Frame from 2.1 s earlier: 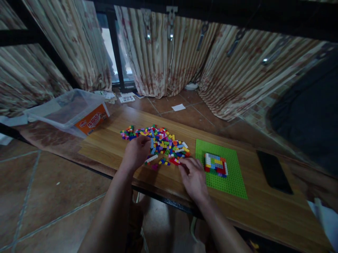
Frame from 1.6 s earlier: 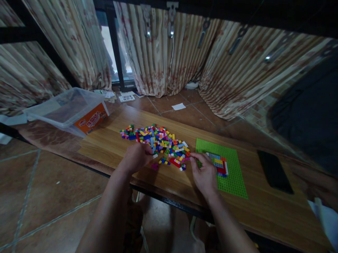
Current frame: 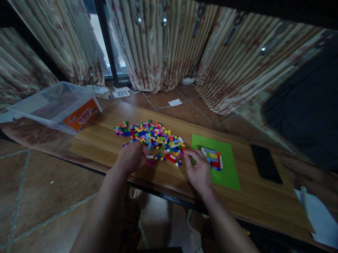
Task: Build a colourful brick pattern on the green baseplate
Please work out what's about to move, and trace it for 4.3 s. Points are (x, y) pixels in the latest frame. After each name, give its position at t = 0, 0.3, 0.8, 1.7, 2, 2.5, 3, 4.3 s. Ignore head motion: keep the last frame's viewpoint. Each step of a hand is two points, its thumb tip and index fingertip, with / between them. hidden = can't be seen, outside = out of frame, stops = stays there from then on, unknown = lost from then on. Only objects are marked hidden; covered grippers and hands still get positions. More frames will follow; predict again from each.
long white brick: (149, 157) (150, 155) (174, 157) (204, 169) (221, 170) (216, 166) stops
left hand: (146, 157)/(147, 155) (149, 155)/(149, 154) (171, 156)/(171, 160) (202, 164)/(200, 172) (201, 169)/(204, 168) (212, 181)/(211, 168) (211, 181)/(208, 165) (211, 183)/(208, 166)
right hand: (186, 155)/(182, 153) (186, 155)/(181, 154) (182, 165)/(177, 155) (211, 175)/(205, 171) (227, 174)/(224, 172) (221, 168)/(222, 168) (229, 165)/(225, 166) (220, 162)/(219, 164)

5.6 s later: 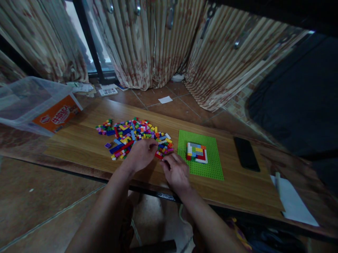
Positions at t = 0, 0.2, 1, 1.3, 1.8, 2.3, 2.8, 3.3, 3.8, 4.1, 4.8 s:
small white brick: hidden hidden (172, 154) (191, 150) (197, 156) (197, 157) (197, 156) hidden hidden hidden hidden
left hand: (156, 146)/(159, 148) (156, 146)/(160, 148) (155, 147)/(159, 149) (157, 147)/(159, 148) (158, 148)/(161, 149) (158, 148)/(161, 149) (157, 148)/(160, 149) (157, 148)/(160, 150) (157, 148)/(158, 149) (156, 148)/(158, 148) (143, 142)/(147, 144)
right hand: (162, 161)/(161, 162) (163, 161)/(161, 161) (174, 156)/(171, 155) (194, 153)/(189, 151) (199, 157)/(195, 157) (198, 157)/(195, 156) (199, 157)/(195, 154) (199, 153)/(199, 149) (198, 154)/(199, 149) (198, 154)/(199, 148) (172, 160)/(168, 157)

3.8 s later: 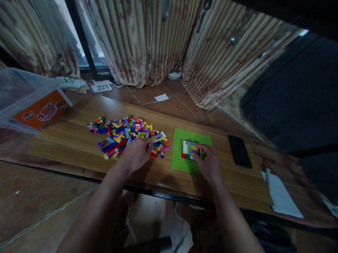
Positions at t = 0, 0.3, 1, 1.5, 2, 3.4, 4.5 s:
left hand: (152, 146)/(154, 147) (151, 146)/(153, 146) (137, 140)/(141, 142) (109, 133)/(114, 131) (99, 134)/(96, 132) (123, 148)/(129, 137) (160, 151)/(164, 149)
right hand: (194, 152)/(195, 147) (193, 152)/(195, 146) (167, 159)/(163, 156) (163, 155)/(160, 152) (168, 151)/(164, 147) (162, 154)/(159, 152) (164, 149)/(162, 145)

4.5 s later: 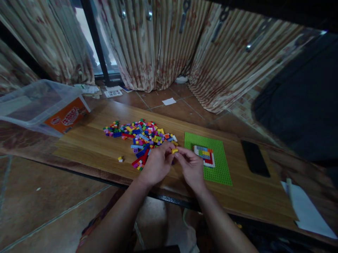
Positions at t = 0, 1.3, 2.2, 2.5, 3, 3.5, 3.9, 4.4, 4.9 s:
small yellow brick: (174, 150) (176, 159) (180, 154) (172, 149) (163, 149) hidden hidden hidden hidden
blue brick: hidden hidden hidden hidden hidden hidden (157, 147) (197, 163) (199, 161)
left hand: (172, 155)/(177, 153) (178, 156)/(178, 158) (160, 148)/(164, 149) (157, 146)/(161, 145) (114, 134)/(118, 131) (117, 139)/(118, 136) (155, 150)/(157, 151) (187, 164)/(190, 162) (195, 175)/(196, 162)
right hand: (177, 154)/(175, 149) (179, 153)/(179, 154) (172, 152)/(172, 151) (166, 152)/(164, 144) (161, 152)/(158, 143) (166, 151)/(163, 148) (170, 156)/(166, 147) (199, 165)/(196, 161) (203, 163)/(201, 159)

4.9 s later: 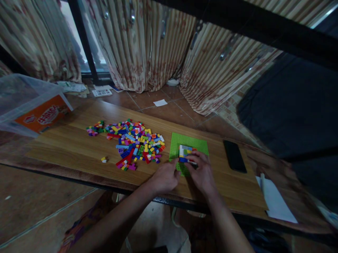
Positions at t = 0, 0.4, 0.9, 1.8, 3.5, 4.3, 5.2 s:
left hand: (179, 174)/(181, 161) (180, 175)/(180, 161) (181, 175)/(179, 160) (181, 175)/(179, 161) (115, 156)/(115, 154) (111, 137)/(113, 133) (110, 134)/(112, 133)
right hand: (187, 162)/(185, 159) (188, 157)/(192, 151) (183, 157)/(192, 149) unknown

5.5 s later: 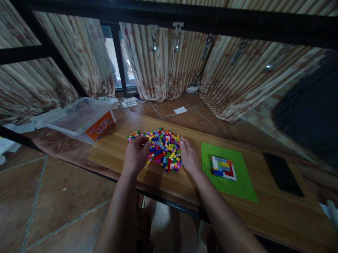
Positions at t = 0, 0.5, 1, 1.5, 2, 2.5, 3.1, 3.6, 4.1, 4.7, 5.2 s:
green brick: hidden hidden hidden hidden hidden hidden hidden (168, 128) (195, 153) hidden hidden
tiny white brick: hidden hidden hidden hidden hidden hidden hidden (146, 134) (190, 158) hidden hidden
left hand: (150, 142)/(151, 141) (149, 142)/(149, 141) (127, 134)/(122, 131) (139, 132)/(139, 128) (146, 132)/(149, 136) (128, 127)/(133, 131) (138, 134)/(137, 133) (150, 136)/(150, 134) (193, 153)/(193, 158) (206, 157)/(205, 162) (203, 155)/(201, 163)
right hand: (182, 142)/(179, 138) (179, 135)/(173, 134) (162, 125)/(158, 126) (162, 128)/(157, 127) (163, 134)/(160, 133) (166, 134)/(161, 134) (166, 138)/(163, 137) (167, 133)/(166, 132) (194, 156)/(195, 151) (208, 157)/(205, 159) (202, 156)/(199, 158)

